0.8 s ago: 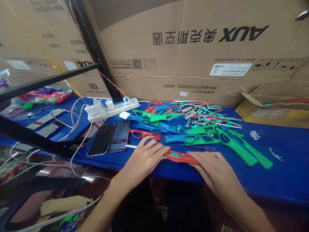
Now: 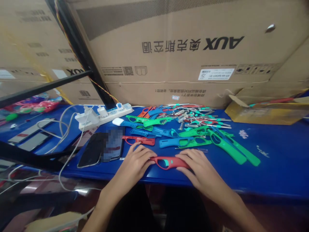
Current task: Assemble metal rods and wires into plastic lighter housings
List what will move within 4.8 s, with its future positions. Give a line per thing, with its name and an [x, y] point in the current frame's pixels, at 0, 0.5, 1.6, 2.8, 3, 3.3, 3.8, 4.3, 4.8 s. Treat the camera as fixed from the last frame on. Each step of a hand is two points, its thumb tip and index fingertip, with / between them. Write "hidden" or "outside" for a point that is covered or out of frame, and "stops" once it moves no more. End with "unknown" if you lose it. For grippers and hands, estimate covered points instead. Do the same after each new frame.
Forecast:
red lighter housing cover: [175, 162] [176, 160] [181, 125] [178, 124] [178, 126] [177, 126] [177, 125] [178, 125] [180, 126]
lighter housing with metal rod: [168, 163] [168, 161] [173, 160] stops
orange lighter housing cover: [145, 111] [145, 111] [146, 111] hidden hidden hidden hidden hidden [155, 115]
left hand: [155, 160]/[157, 158] [153, 156]/[158, 151] [145, 115]/[142, 114] [157, 115]/[157, 113] [165, 115]/[166, 113] [159, 114]/[157, 116] [165, 116]/[164, 111] [163, 115]/[161, 111] [154, 118]/[151, 114]
right hand: [179, 167]/[175, 159] [179, 163]/[176, 156] [184, 121]/[182, 120] [179, 125]/[176, 125] [179, 125]/[176, 125] [180, 124]/[177, 125] [181, 123]/[178, 125] [182, 123]/[179, 124] [183, 121]/[180, 123]

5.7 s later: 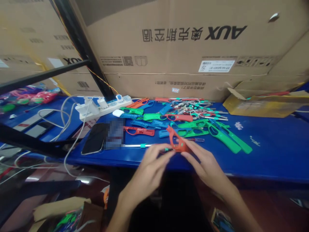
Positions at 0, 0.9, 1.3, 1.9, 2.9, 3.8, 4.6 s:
lighter housing with metal rod: [174, 150] [166, 151] [167, 151] [168, 151] [172, 150] [173, 162] [175, 163]
orange lighter housing cover: [177, 141] [169, 146] [170, 147] [172, 148] [174, 150] [175, 162] [179, 166]
left hand: [165, 161]/[178, 151] [150, 147]/[154, 142] [151, 147]/[155, 142] [153, 147]/[156, 144] [158, 148]/[162, 141] [153, 158]/[154, 154] [159, 161]/[164, 156]
right hand: [184, 153]/[179, 138] [183, 150]/[174, 145] [183, 152]/[175, 147] [181, 151]/[176, 148] [185, 150]/[176, 146] [181, 166]/[179, 163] [175, 170]/[181, 165]

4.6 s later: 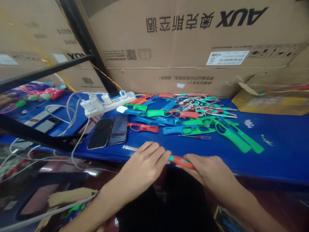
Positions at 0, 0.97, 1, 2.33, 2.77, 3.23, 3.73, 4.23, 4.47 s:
lighter housing with metal rod: [180, 161] [186, 148] [186, 148] [181, 146] stops
orange lighter housing cover: [184, 164] [190, 150] [190, 150] [184, 149] [183, 148] stops
left hand: [164, 159]/[169, 154] [172, 153]/[175, 139] [173, 155]/[176, 140] [171, 149]/[173, 139] stops
right hand: [180, 168]/[186, 163] [198, 152]/[197, 144] [199, 151]/[197, 144] unknown

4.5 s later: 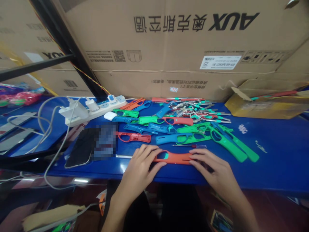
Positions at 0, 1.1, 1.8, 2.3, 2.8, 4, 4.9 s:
small screwdriver: [194, 146] [189, 145] [193, 144] [194, 143] [194, 143] [198, 146] [228, 153]
right hand: [193, 161]/[190, 160] [191, 146]/[189, 147] [197, 144]/[195, 146] [195, 153]/[190, 154] [192, 158]/[187, 156] [203, 148]/[199, 144] [222, 147]/[227, 140]

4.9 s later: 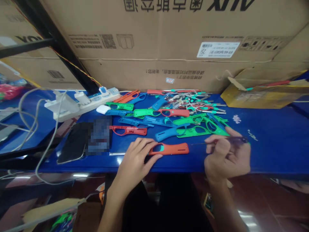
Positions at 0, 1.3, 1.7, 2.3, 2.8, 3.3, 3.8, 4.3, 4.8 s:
small screwdriver: [223, 141] [204, 136] [201, 135] stops
right hand: [217, 135]/[222, 129] [198, 136]/[212, 119] [205, 137]/[206, 125] [199, 136]/[197, 126] [199, 132]/[202, 121] [203, 136]/[199, 122] [202, 135]/[199, 123] stops

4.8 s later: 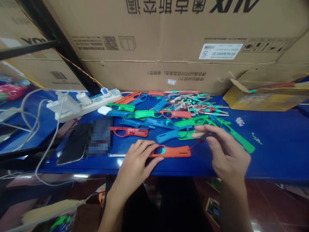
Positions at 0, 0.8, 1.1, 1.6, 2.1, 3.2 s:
small screwdriver: [203, 139] [202, 142] [203, 142] [201, 141] [204, 142] [233, 148]
right hand: [203, 137]/[201, 126] [202, 140]/[203, 130] [204, 139]/[205, 127] [202, 141]/[199, 130] [204, 138]/[204, 131] [229, 146]/[240, 142]

